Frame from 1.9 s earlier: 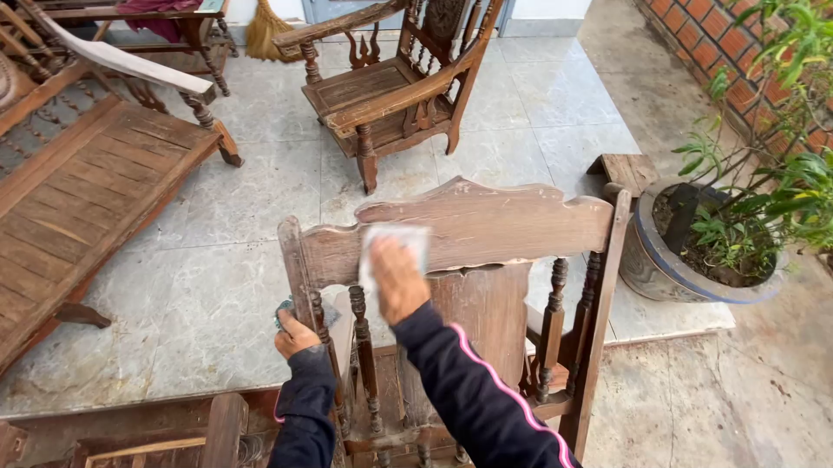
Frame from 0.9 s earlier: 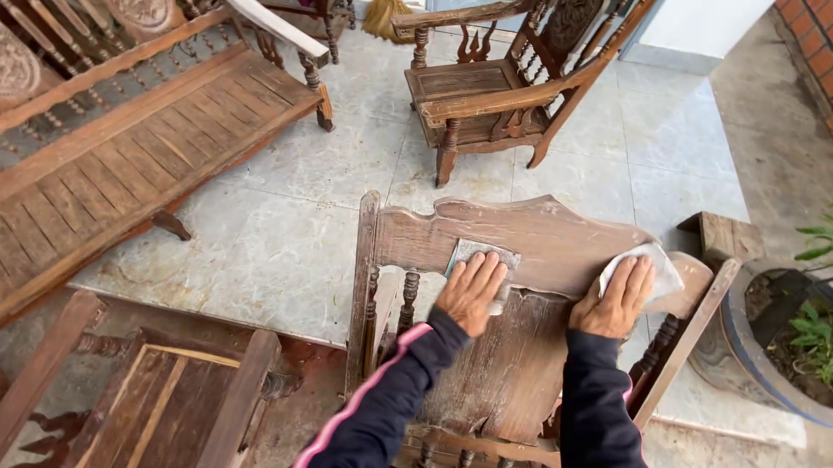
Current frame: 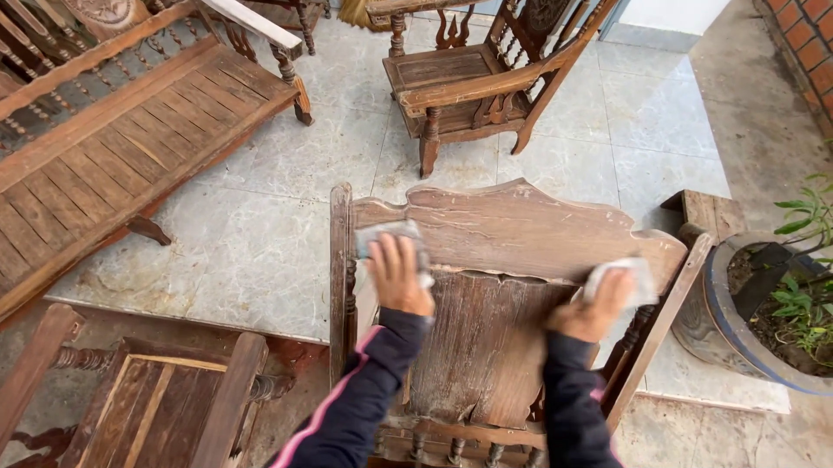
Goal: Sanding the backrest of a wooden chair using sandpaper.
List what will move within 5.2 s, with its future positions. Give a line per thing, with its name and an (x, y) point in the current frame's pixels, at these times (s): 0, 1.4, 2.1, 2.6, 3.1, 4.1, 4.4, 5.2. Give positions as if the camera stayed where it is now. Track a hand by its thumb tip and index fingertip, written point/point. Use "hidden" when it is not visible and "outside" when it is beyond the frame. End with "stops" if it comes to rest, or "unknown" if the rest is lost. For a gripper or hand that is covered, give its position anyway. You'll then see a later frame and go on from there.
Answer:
whitish sandpaper sheet with teal backing: (621, 282) (598, 275) (597, 267) (573, 249) (497, 224) (540, 244) (600, 271) (486, 287)
folded gray sandpaper piece: (392, 247) (496, 245) (445, 193) (469, 191) (426, 187) stops
left hand: (423, 271)/(406, 244) (492, 272)/(501, 242) (462, 224)/(462, 181) (477, 186)/(457, 191) (429, 184)/(411, 194) (426, 184)/(409, 195) (424, 182)/(408, 195) (422, 176)/(409, 190)
right hand: (589, 299)/(612, 269) (567, 288)/(584, 267) (571, 282)/(587, 256) (545, 272)/(554, 233) (476, 245)/(485, 212) (518, 267)/(529, 232) (574, 290)/(587, 261) (488, 309)/(475, 275)

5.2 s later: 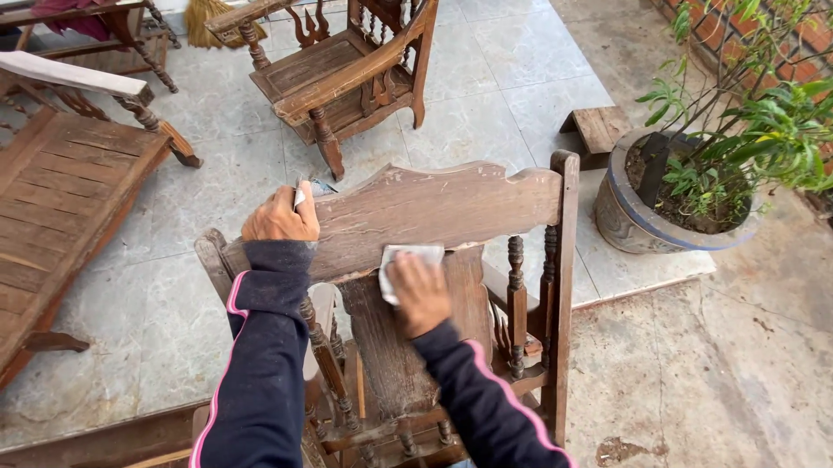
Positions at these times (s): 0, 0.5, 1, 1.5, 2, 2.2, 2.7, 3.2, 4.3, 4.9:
whitish sandpaper sheet with teal backing: (411, 269) (374, 262) (368, 244) (362, 235) (410, 226) (418, 230) (435, 194) (408, 184) (506, 239) (529, 193)
right hand: (422, 288)/(396, 262) (384, 283)/(366, 255) (385, 266)/(357, 239) (376, 253)/(339, 237) (411, 255)/(390, 224) (418, 253)/(397, 230) (430, 226)/(417, 185) (402, 223)/(389, 185) (491, 255)/(491, 228) (523, 214)/(515, 187)

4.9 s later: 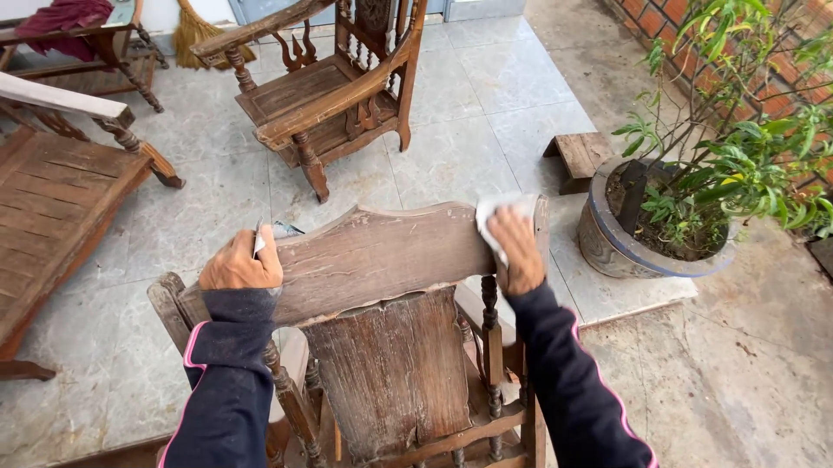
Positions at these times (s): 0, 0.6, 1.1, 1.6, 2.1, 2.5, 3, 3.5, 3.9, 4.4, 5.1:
whitish sandpaper sheet with teal backing: (506, 221) (505, 235) (496, 271) (424, 275) (414, 252) (348, 257) (345, 253) (383, 287) (379, 298) (353, 255) (479, 233)
right hand: (502, 242)/(491, 215) (502, 260)/(495, 241) (489, 279)/(483, 257) (431, 294)/(418, 272) (414, 271)/(396, 246) (360, 274)/(343, 241) (353, 270)/(321, 246) (397, 296)/(383, 273) (392, 311)/(376, 284) (364, 273)/(330, 249) (460, 258)/(469, 223)

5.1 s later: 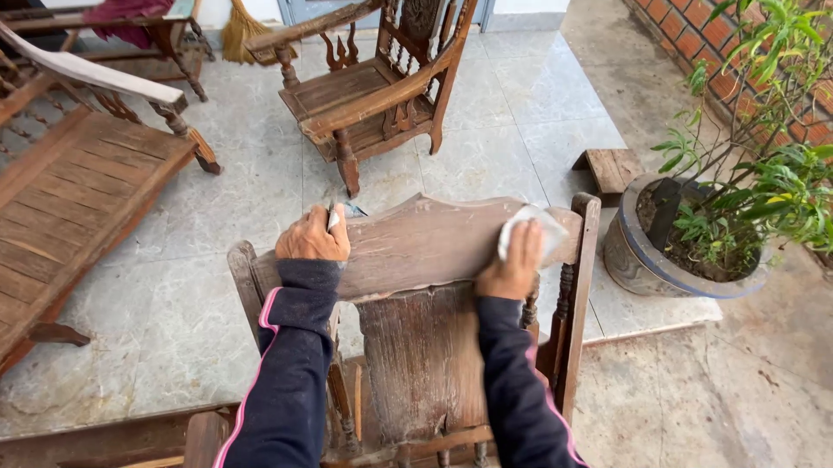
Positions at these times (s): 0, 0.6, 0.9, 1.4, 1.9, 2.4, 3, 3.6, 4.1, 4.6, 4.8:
whitish sandpaper sheet with teal backing: (531, 234) (481, 257) (550, 253) (532, 273) (462, 270) (415, 254) (437, 235) (551, 232) (544, 232) (492, 272) (533, 259)
right hand: (509, 256)/(523, 222) (471, 284)/(473, 250) (516, 276)/(520, 240) (517, 292)/(526, 260) (458, 297)/(453, 261) (435, 271)/(424, 235) (441, 254)/(429, 230) (515, 251)/(525, 220) (525, 263)/(533, 220) (504, 287)/(506, 261) (527, 284)/(520, 249)

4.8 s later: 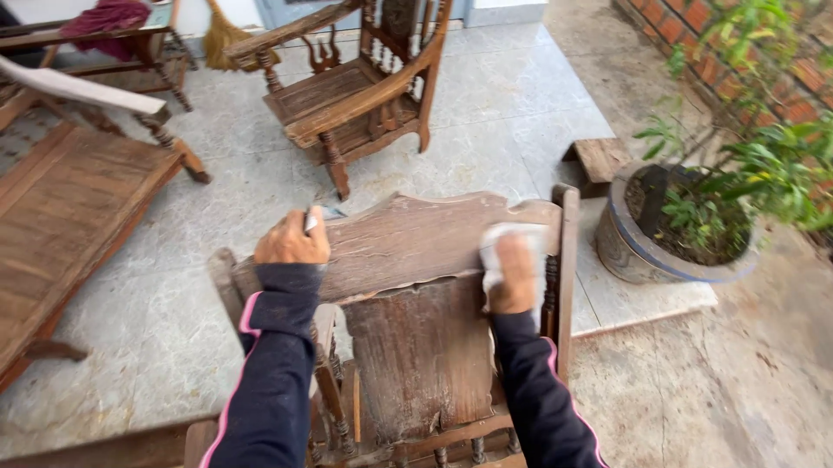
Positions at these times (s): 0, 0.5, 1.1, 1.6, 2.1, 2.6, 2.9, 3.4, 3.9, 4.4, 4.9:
whitish sandpaper sheet with teal backing: (513, 252) (408, 233) (380, 307) (382, 299) (350, 307) (330, 290) (324, 311) (303, 312) (450, 232) (446, 221) (477, 219)
folded gray sandpaper piece: (318, 218) (318, 220) (263, 364) (267, 358) (270, 356) (272, 352) (272, 351) (275, 354) (271, 353) (272, 351) (265, 357)
left hand: (312, 209)/(304, 225) (316, 215)/(305, 226) (272, 355)/(241, 346) (281, 347)/(248, 348) stops
right hand: (508, 276)/(500, 242) (407, 256)/(387, 224) (375, 318)/(355, 301) (382, 310)/(359, 293) (350, 321)/(323, 302) (340, 313)/(306, 294) (323, 325)/(296, 308) (307, 332)/(276, 314) (433, 262)/(421, 229) (446, 249)/(429, 212) (468, 248)/(460, 212)

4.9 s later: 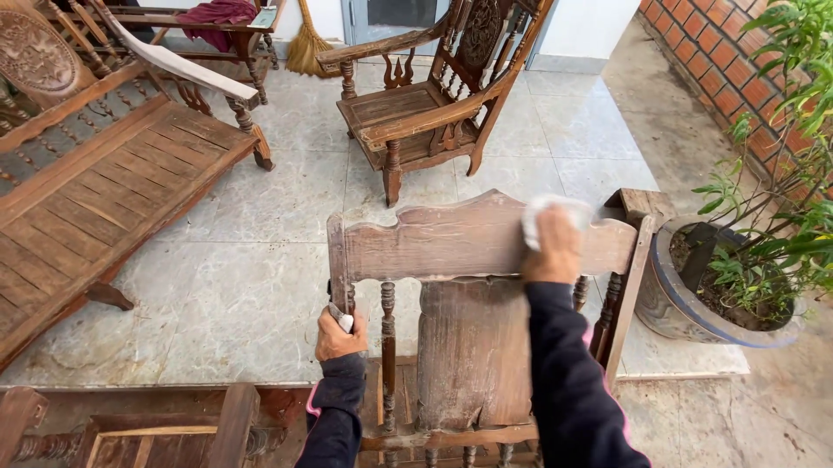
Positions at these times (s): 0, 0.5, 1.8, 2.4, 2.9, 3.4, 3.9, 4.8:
whitish sandpaper sheet with teal backing: (557, 221) (541, 266) (589, 224) (646, 192) (656, 187) (662, 183) (653, 181) (643, 186)
folded gray sandpaper piece: (340, 315) (324, 312) (463, 238) (480, 252) (513, 241) (581, 224) (508, 201) (494, 255)
left hand: (356, 311)/(329, 305) (351, 312)/(319, 311) (474, 262)/(476, 228) (494, 268)/(495, 241) (531, 251)/(531, 228) (596, 230)/(595, 228) (519, 223)/(519, 190) (506, 273)/(499, 248)
right hand: (542, 247)/(543, 211) (540, 289)/(539, 281) (585, 248)/(570, 227) (669, 194)/(663, 209) (678, 190)/(673, 208) (683, 189)/(675, 206) (674, 186)/(667, 208) (662, 196)/(660, 220)

